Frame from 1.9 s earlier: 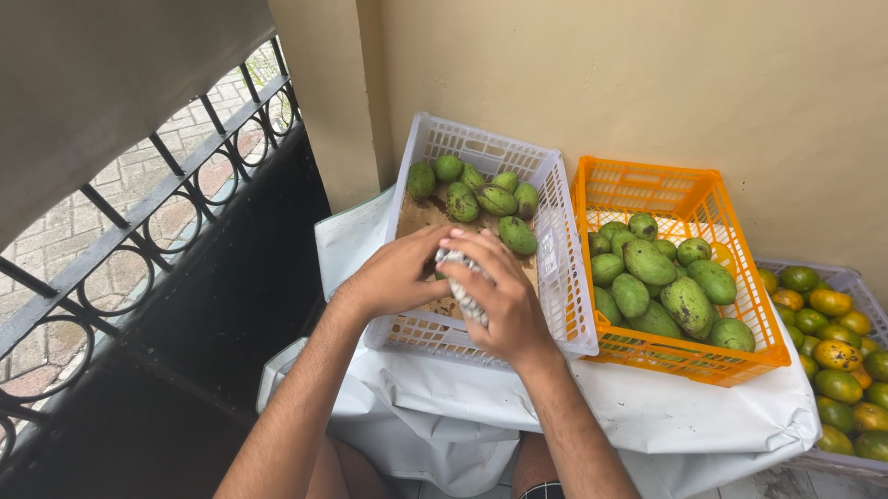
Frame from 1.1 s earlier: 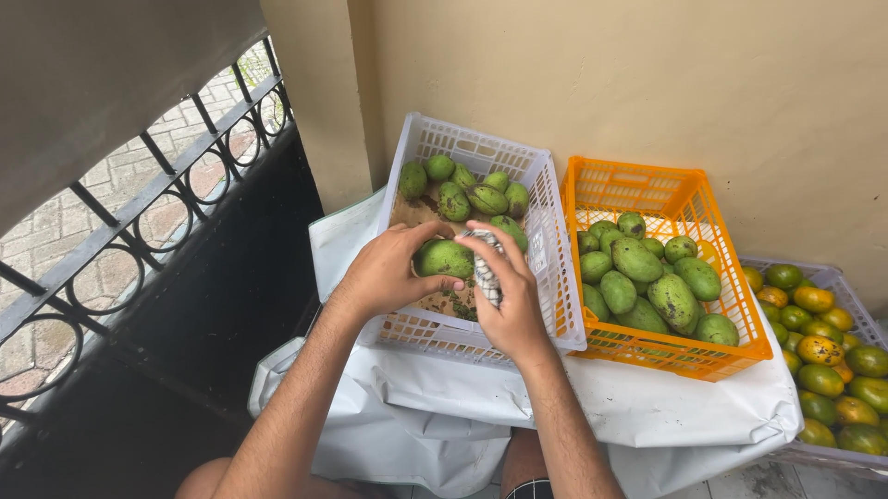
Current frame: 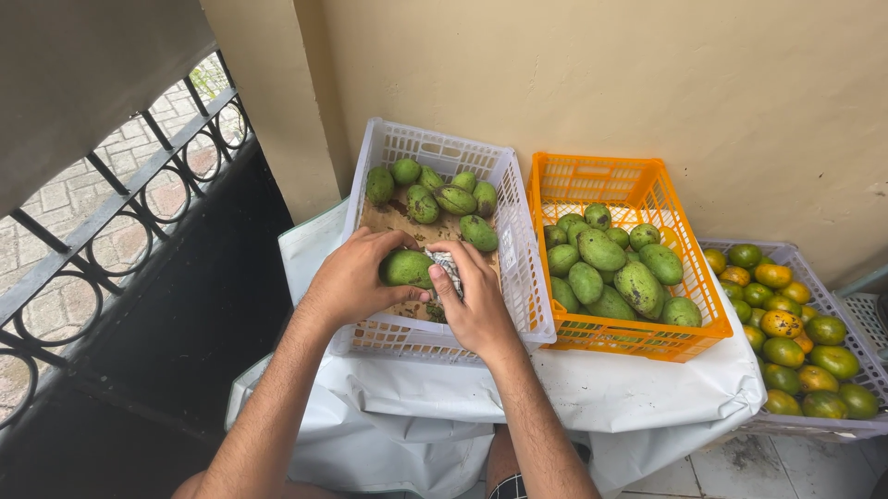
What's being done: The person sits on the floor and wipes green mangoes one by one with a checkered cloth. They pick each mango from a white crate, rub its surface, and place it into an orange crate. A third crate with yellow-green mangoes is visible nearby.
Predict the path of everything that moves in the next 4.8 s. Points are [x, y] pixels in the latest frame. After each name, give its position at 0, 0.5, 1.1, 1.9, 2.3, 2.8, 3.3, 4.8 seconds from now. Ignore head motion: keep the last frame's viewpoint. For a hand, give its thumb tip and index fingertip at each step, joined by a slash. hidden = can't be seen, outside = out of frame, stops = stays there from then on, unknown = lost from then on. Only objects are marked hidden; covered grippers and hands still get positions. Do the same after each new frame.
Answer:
checkered cloth: [445, 270] [437, 262] [451, 273] [455, 273] [436, 249] [464, 282] [461, 279] [468, 264]
green mango: [407, 270] [404, 270] [409, 260] [417, 266] [411, 259] [419, 261] [421, 262] [434, 263]
left hand: [424, 299]/[418, 251] [417, 304]/[408, 255] [431, 287]/[424, 239] [425, 293]/[430, 240] [426, 278]/[416, 242] [420, 290]/[423, 240] [422, 278]/[420, 239] [420, 273]/[437, 239]
right hand: [433, 262]/[425, 246] [424, 273]/[412, 242] [436, 261]/[429, 241] [455, 251]/[437, 238] [439, 267]/[416, 238] [481, 244]/[462, 250] [465, 250]/[444, 231] [464, 258]/[436, 229]

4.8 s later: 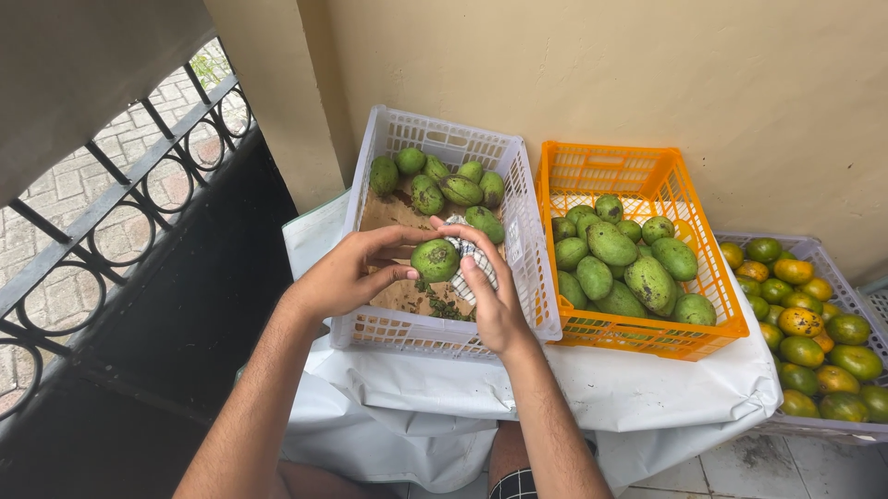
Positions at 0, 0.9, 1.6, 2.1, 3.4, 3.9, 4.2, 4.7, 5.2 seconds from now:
checkered cloth: [469, 261] [453, 256] [477, 260] [458, 264] [436, 274] [484, 277] [481, 287] [563, 290] [701, 292]
green mango: [434, 259] [418, 251] [429, 260] [430, 256] [417, 265] [438, 262] [442, 259] [533, 256] [684, 275]
left hand: [420, 269]/[438, 234] [427, 271]/[427, 226] [416, 282]/[423, 246] [426, 273]/[421, 239] [426, 283]/[427, 243] [420, 286]/[428, 241] [424, 283]/[430, 238] [427, 290]/[427, 251] [425, 286]/[424, 254]
right hand: [465, 254]/[437, 223] [435, 265]/[430, 222] [472, 242]/[460, 216] [427, 280]/[437, 230] [416, 283]/[406, 251] [487, 246]/[467, 242] [441, 290]/[450, 227] [524, 276]/[544, 236] [690, 277]/[697, 263]

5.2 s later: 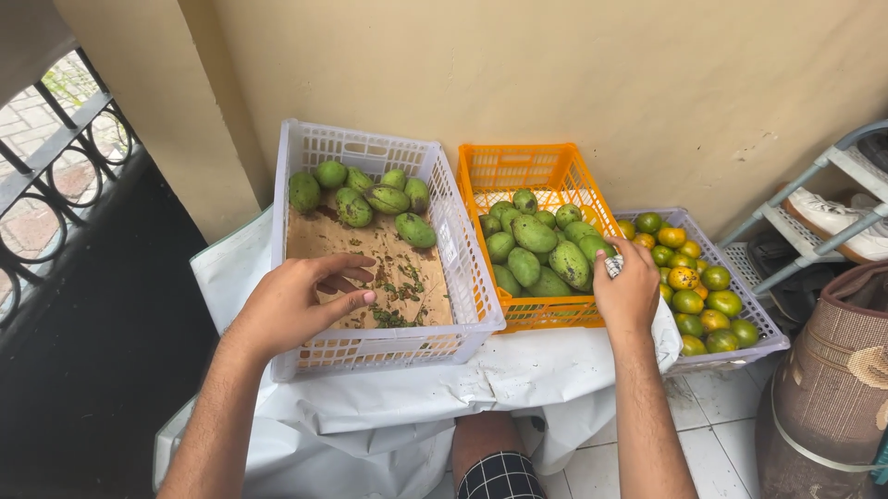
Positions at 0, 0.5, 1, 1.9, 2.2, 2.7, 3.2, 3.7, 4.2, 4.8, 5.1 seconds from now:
checkered cloth: [613, 265] [448, 287] [460, 275] [464, 272] [465, 271] [463, 275] [461, 275] [428, 244] [410, 265] [396, 259] [398, 261]
green mango: [415, 230] [415, 230] [415, 230] [411, 234] [387, 258] [365, 265] [370, 257] [369, 243] [371, 261] [374, 280] [369, 279]
left hand: [374, 298]/[366, 266] [379, 295]/[368, 266] [381, 276]/[381, 261] [409, 256]/[409, 224] [388, 289]/[391, 240] [364, 299]/[372, 251] [372, 282]/[372, 241] [375, 268]/[377, 221] [385, 284]/[372, 256] [378, 269]/[384, 235] [390, 265]/[393, 245]
right hand: [603, 254]/[606, 240] [436, 286]/[428, 272] [446, 266]/[445, 264] [451, 261]/[451, 266] [450, 263]/[452, 267] [447, 268]/[447, 270] [442, 266]/[444, 266] [419, 243]/[437, 218] [395, 273]/[408, 258] [403, 267]/[376, 237] [400, 275]/[379, 244]

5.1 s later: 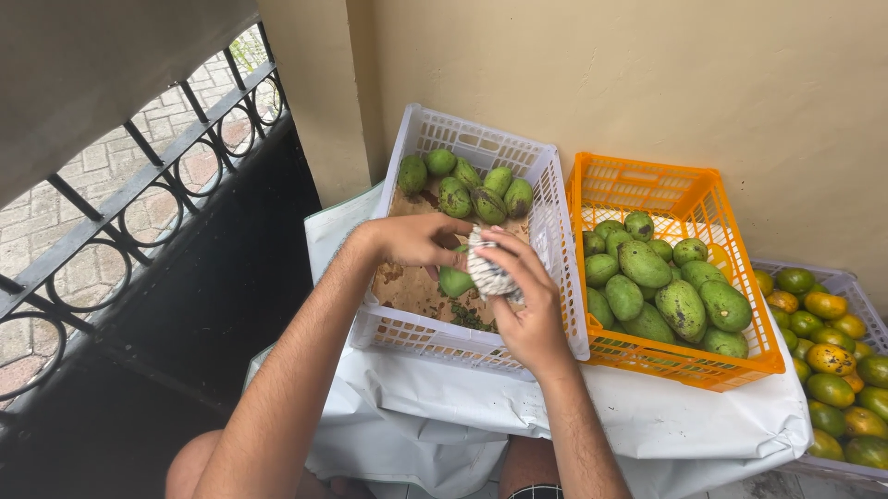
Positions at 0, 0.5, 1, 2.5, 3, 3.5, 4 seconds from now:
checkered cloth: [491, 265] [492, 262] [492, 266] [516, 266] [512, 267] [505, 268] [499, 270]
green mango: [457, 274] [458, 262] [459, 245] [473, 249] [471, 252] [467, 256] [464, 257]
left hand: [481, 267]/[487, 245] [485, 234]/[490, 246] [472, 279]/[481, 229] [473, 280]/[486, 227] [463, 284]/[466, 226] [456, 285]/[467, 231] [455, 286]/[466, 236]
right hand: [489, 279]/[476, 244] [492, 273]/[482, 237] [489, 270]/[478, 234] [488, 276]/[502, 238] [486, 281]/[497, 241] [483, 277]/[486, 239] [478, 280]/[479, 240]

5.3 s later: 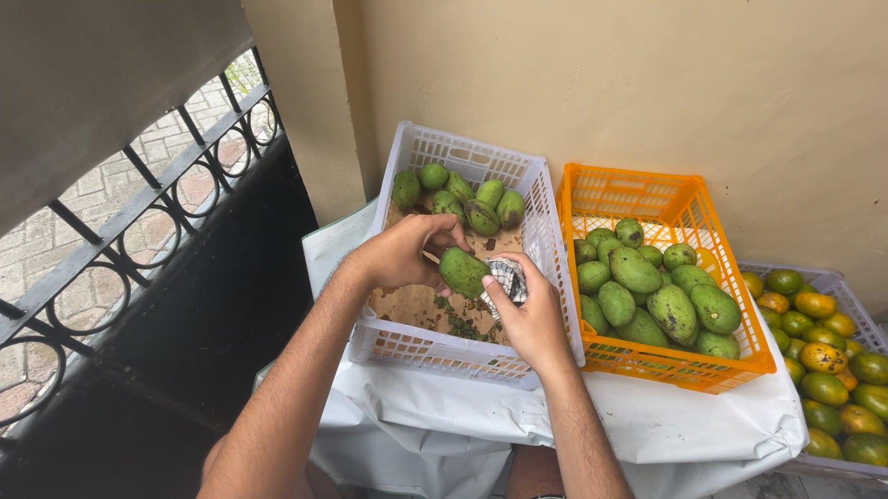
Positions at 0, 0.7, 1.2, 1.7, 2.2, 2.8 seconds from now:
right hand: [488, 277]/[491, 255] [501, 266]/[491, 261] [494, 268]/[488, 262] [488, 272]/[478, 254] [499, 275]/[491, 247] [517, 269]/[507, 245]

